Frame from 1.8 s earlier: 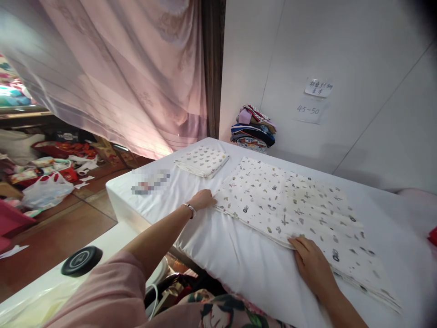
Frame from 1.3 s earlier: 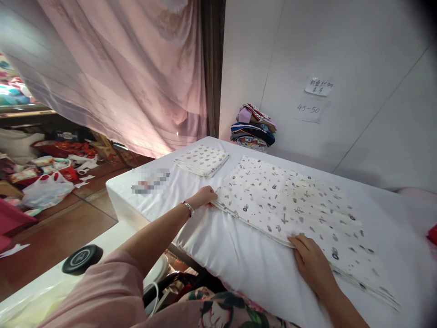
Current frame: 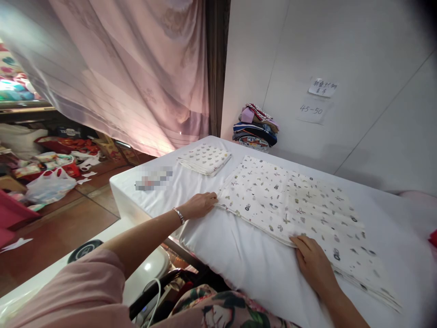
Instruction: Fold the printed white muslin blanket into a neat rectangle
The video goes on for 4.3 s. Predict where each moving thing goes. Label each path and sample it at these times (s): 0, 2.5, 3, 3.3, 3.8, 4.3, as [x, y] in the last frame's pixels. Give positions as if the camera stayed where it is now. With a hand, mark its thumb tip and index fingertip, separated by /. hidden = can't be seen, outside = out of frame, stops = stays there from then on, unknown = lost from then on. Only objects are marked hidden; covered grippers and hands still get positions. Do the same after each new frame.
white muslin blanket with small mixed prints: [291, 206] [267, 200] [268, 199] stops
right hand: [297, 248]/[290, 239] [402, 301]/[374, 281] [325, 213]/[332, 206] [328, 215]/[335, 211] [319, 205]/[324, 201] [307, 185]/[312, 183]

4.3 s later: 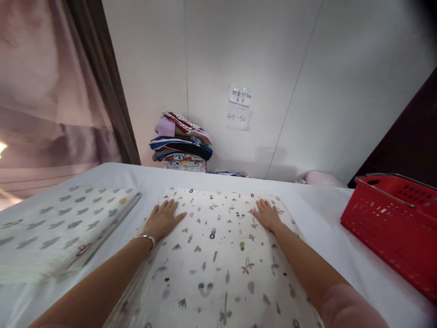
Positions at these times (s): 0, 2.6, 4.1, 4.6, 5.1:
white muslin blanket with small mixed prints: [215, 253] [207, 261] [217, 279] [220, 286] [259, 273]
right hand: [252, 210]/[256, 202] [307, 320]/[302, 291] outside/[92, 319] [132, 325]/[128, 318] [302, 307]/[292, 280]

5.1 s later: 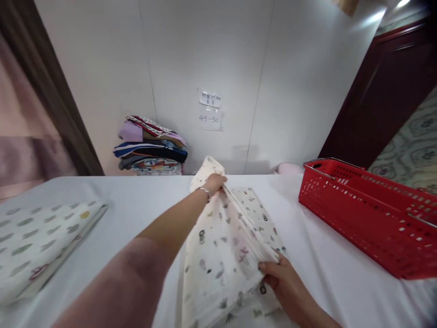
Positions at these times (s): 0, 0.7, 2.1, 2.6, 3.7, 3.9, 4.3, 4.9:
white muslin blanket with small mixed prints: [229, 251] [240, 245] [240, 227] [240, 228] [245, 240] stops
right hand: [260, 265]/[255, 249] [282, 248]/[279, 247] unknown

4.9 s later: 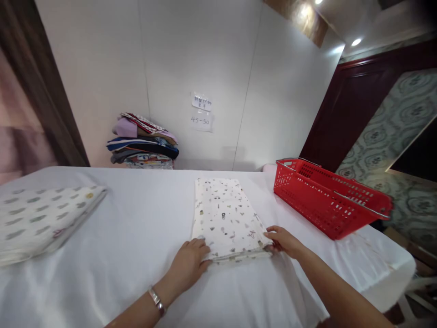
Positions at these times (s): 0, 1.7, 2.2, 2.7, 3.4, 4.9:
white muslin blanket with small mixed prints: [225, 216] [189, 228] [188, 227] [183, 232] [190, 229] [195, 230]
right hand: [263, 233]/[266, 232] [248, 210]/[246, 208] [238, 203]/[239, 200] [247, 230]/[248, 231] [251, 226]/[250, 217] [223, 203]/[223, 198]

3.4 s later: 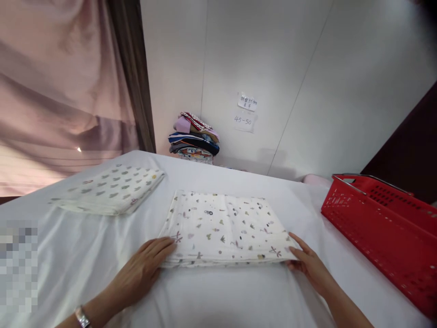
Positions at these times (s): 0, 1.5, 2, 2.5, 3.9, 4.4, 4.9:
white muslin blanket with small mixed prints: [224, 227] [227, 228] [229, 226] [246, 226] [261, 247] [259, 246] [257, 245]
left hand: [151, 264]/[177, 246] [186, 206]/[184, 206] [185, 206]/[185, 204] [201, 227]/[203, 220] [217, 267]/[216, 261] [215, 271]/[214, 264] [216, 270]/[212, 272]
right hand: [291, 246]/[289, 234] [258, 209]/[258, 203] [285, 222]/[291, 216] [286, 196]/[298, 193] [228, 278]/[223, 270] [221, 280]/[216, 278] [221, 280]/[216, 280]

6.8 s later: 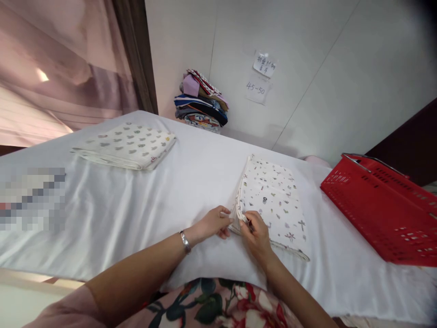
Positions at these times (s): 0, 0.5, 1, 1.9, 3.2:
white muslin blanket with small mixed prints: [271, 202] [270, 203] [270, 202] [270, 203] [247, 199]
left hand: [237, 219]/[231, 214] [233, 222]/[232, 213] [231, 224]/[233, 211] [229, 223]/[231, 211] [196, 186]/[198, 178]
right hand: [244, 222]/[241, 218] [238, 225]/[234, 221] [237, 225]/[235, 220] [239, 227]/[236, 223] [274, 232]/[269, 232]

